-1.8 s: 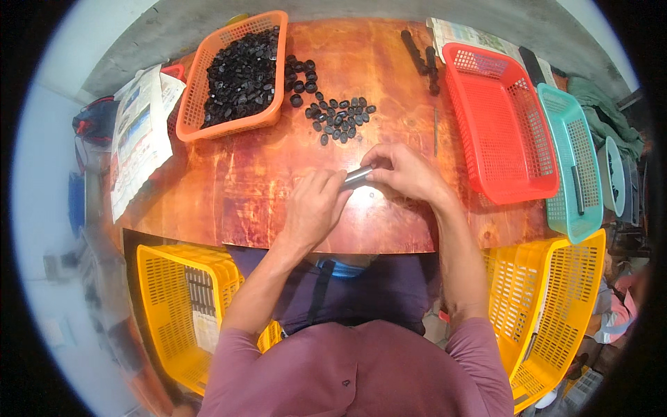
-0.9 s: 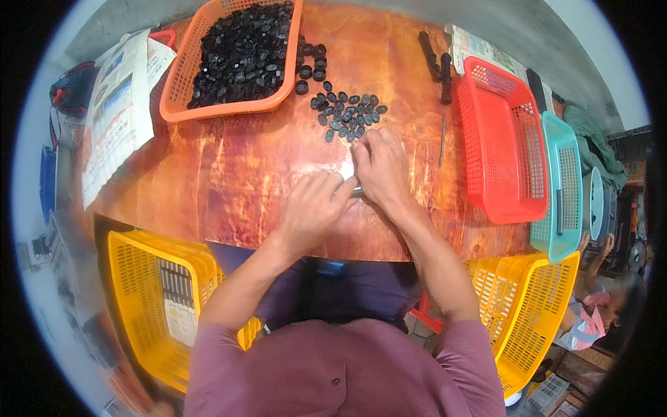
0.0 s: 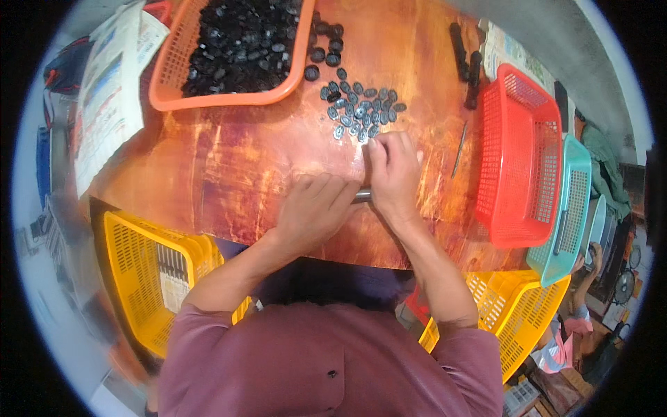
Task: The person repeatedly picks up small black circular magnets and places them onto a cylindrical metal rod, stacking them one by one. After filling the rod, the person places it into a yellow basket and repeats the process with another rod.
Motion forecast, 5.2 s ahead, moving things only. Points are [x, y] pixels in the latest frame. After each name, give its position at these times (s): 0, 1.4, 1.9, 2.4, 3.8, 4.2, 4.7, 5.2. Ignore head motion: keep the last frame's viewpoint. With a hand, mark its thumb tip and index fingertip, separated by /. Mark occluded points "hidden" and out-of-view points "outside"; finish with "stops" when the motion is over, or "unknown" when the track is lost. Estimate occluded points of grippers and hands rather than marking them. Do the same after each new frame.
metal tube with black end cap: [360, 196] [363, 267] [355, 300] [330, 274] [211, 264] stops
left hand: [350, 204]/[354, 184] [398, 292]/[375, 288] [371, 348]/[346, 329] [299, 305]/[296, 284] [213, 277]/[209, 279] stops
right hand: [375, 144]/[379, 144] [337, 253]/[331, 233] [327, 294]/[320, 267] [332, 270]/[341, 260] [351, 166]/[360, 166] [353, 164]/[365, 162] [352, 165]/[362, 164] [350, 170]/[359, 171]

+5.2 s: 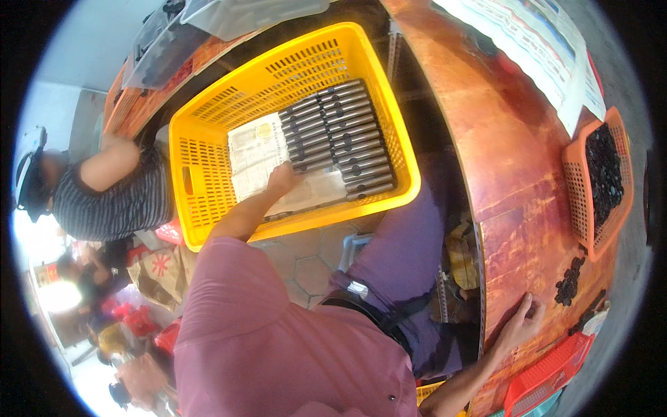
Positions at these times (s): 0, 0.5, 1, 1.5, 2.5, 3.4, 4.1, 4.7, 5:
gray metal tube with side hole: outside outside outside outside outside [573, 370] [555, 303] [548, 290] [542, 300]
shiny metal tube: hidden hidden hidden outside outside [542, 393] stops
left hand: [302, 177]/[290, 174] [280, 130]/[276, 128] [481, 175]/[488, 163] [541, 259]/[546, 256] [542, 271]/[543, 270] [542, 275]/[545, 272] [552, 296]/[555, 294] [551, 289]/[555, 278] [549, 300]/[557, 283]
right hand: [530, 295]/[527, 298] [520, 287]/[522, 289] [521, 362]/[524, 362] [551, 406]/[550, 405] [495, 415]/outside [562, 366]/[572, 361] [540, 301]/[566, 296] [535, 305]/[542, 296] [538, 306]/[537, 295]

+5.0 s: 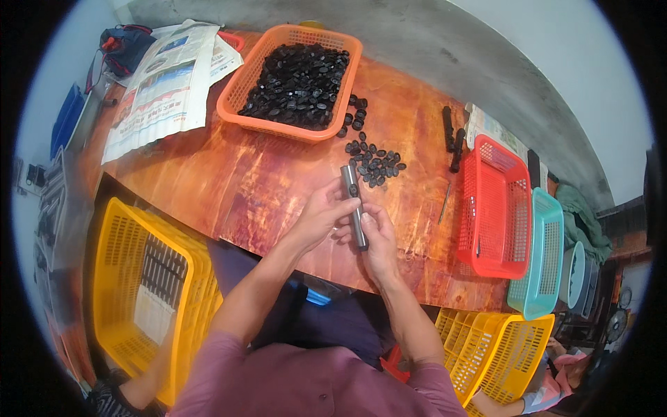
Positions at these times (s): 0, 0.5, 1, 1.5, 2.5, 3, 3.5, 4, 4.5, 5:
gray metal tube with side hole: [355, 207] [356, 206] [335, 198] [341, 196] [342, 195] [343, 195] [344, 196] [346, 198] [351, 204] [345, 215]
small black oval piece: hidden hidden hidden hidden hidden [374, 194] [373, 203] [376, 192] [360, 193] hidden
left hand: [356, 201]/[359, 180] [357, 202]/[364, 184] [336, 179]/[350, 174] [339, 181]/[355, 175] [339, 181]/[352, 173] [339, 181]/[354, 173] [338, 179]/[352, 171] [343, 181]/[356, 174] [350, 192]/[362, 178] [349, 201]/[364, 199]
right hand: [363, 213]/[356, 208] [361, 215]/[357, 211] [375, 188]/[379, 178] [378, 187]/[380, 182] [375, 189]/[376, 185] [378, 193]/[379, 190] [374, 206]/[377, 193] [376, 200]/[382, 189] [361, 201]/[367, 188] [368, 204]/[377, 190]

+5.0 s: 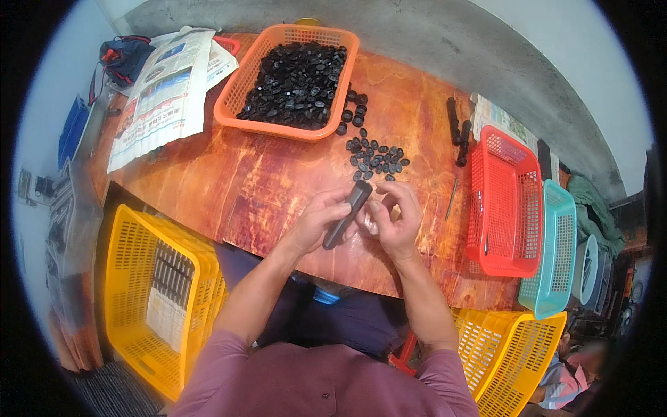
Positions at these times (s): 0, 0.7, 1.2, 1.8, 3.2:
gray metal tube with side hole: [346, 215] [358, 221] [361, 229] [355, 219] [364, 227]
left hand: [349, 200]/[366, 197] [352, 237]/[360, 206] [354, 245]/[359, 232] [354, 232]/[357, 211] [354, 235]/[362, 218]
right hand: [370, 202]/[378, 188] [361, 228]/[357, 208] [372, 236]/[355, 219] [374, 213]/[365, 204] [367, 194]/[374, 198]

